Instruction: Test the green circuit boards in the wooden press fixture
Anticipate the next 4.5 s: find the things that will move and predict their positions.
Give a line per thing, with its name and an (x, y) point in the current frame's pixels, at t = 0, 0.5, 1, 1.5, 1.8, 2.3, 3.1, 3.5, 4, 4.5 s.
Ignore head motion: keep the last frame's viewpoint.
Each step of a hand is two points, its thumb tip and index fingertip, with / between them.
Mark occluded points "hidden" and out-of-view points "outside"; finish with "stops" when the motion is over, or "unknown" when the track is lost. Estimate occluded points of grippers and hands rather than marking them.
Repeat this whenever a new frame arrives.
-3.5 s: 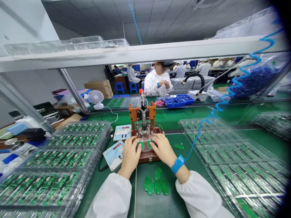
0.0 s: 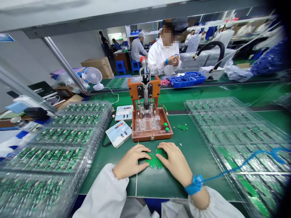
red-handled press lever: (143, 61) (143, 61) (143, 61) (143, 61) (143, 61) (143, 62) (141, 86) (142, 94) (145, 94) (148, 94)
green oval circuit board: (148, 159) (141, 125) stops
green oval circuit board: (159, 152) (157, 124) (153, 125) stops
left hand: (149, 165)/(153, 161) (141, 129)/(142, 127) (143, 129)/(143, 127) (145, 129)/(144, 127) (145, 134)/(143, 130) (164, 157)/(163, 146) (162, 152)/(162, 147) (162, 150)/(161, 147) (128, 118)/(128, 121) (125, 136)/(127, 116)
right hand: (158, 154)/(157, 149) (157, 128)/(156, 120) (153, 127)/(151, 123) (153, 127)/(152, 123) (164, 115)/(161, 114) (142, 39)/(140, 58) (143, 91)/(132, 79) (146, 111)/(137, 98) (153, 111)/(140, 98) (155, 112)/(140, 97)

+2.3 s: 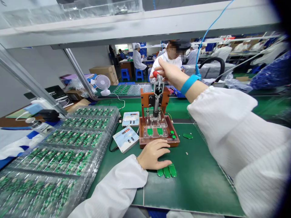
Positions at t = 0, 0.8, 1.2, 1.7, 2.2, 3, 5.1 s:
red-handled press lever: (156, 75) (165, 99) (160, 104) (161, 104) (163, 105) (164, 104) (161, 106)
left hand: (173, 164)/(171, 153) (171, 159)/(170, 154) (171, 157)/(169, 154) (139, 124)/(139, 126) (132, 141)/(133, 122) (128, 143)/(130, 123) unknown
right hand: (156, 57)/(152, 71) (163, 102)/(155, 92) (160, 118)/(156, 107) (166, 119)/(159, 107) (167, 120)/(159, 107) (166, 121)/(159, 108) (161, 119)/(156, 107)

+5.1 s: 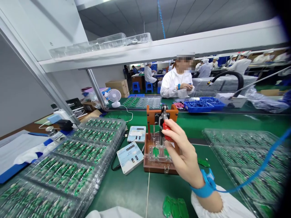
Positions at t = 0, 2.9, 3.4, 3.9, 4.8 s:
red-handled press lever: (167, 129) (166, 133) (164, 89) (163, 93) (163, 93)
green oval circuit board: (156, 152) (156, 152) (156, 152) (156, 152) (159, 161)
green oval circuit board: (166, 153) (166, 153) (166, 153) (166, 153) (169, 165)
right hand: (167, 143)/(161, 131) (167, 139)/(162, 129) (163, 76)/(158, 85) (178, 97)/(175, 97) (170, 163)/(167, 159)

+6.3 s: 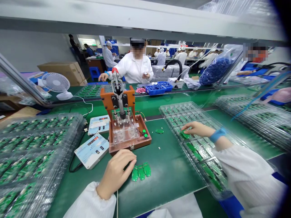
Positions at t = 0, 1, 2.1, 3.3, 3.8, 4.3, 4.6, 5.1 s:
red-handled press lever: (115, 72) (115, 72) (115, 72) (115, 72) (110, 60) (113, 100) (117, 109) (119, 112)
green oval circuit board: (185, 134) (179, 132) stops
green oval circuit board: (135, 173) (136, 175) (121, 136) stops
green oval circuit board: (147, 170) (148, 170) (132, 134) stops
left hand: (134, 160)/(137, 161) (136, 181)/(138, 173) (122, 139)/(121, 136) (122, 140)/(121, 137) (99, 134)/(104, 133) (103, 135)/(108, 135) (105, 135)/(109, 136) (107, 134)/(110, 136)
right hand: (182, 132)/(181, 131) (148, 177)/(145, 169) (132, 137)/(130, 134) (126, 66)/(126, 59) (107, 46)/(99, 48) (117, 104)/(101, 94) (122, 118)/(108, 112) (123, 122)/(113, 109)

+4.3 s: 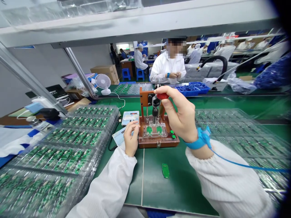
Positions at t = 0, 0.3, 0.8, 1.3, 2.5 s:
red-handled press lever: (162, 96) (160, 104) (160, 107) (161, 106) (162, 106)
left hand: (137, 126)/(140, 127) (138, 126)/(140, 128) (139, 126)/(141, 129) (132, 124)/(132, 121) (129, 139)/(130, 121)
right hand: (164, 99)/(153, 90) (162, 113)/(153, 106) (160, 117)/(157, 104) (163, 116)/(158, 104) (163, 116)/(157, 105)

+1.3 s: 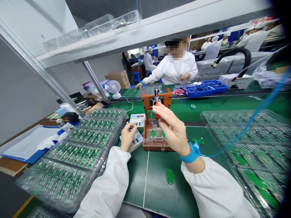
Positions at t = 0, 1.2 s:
left hand: (137, 126)/(137, 124) (135, 141)/(137, 124)

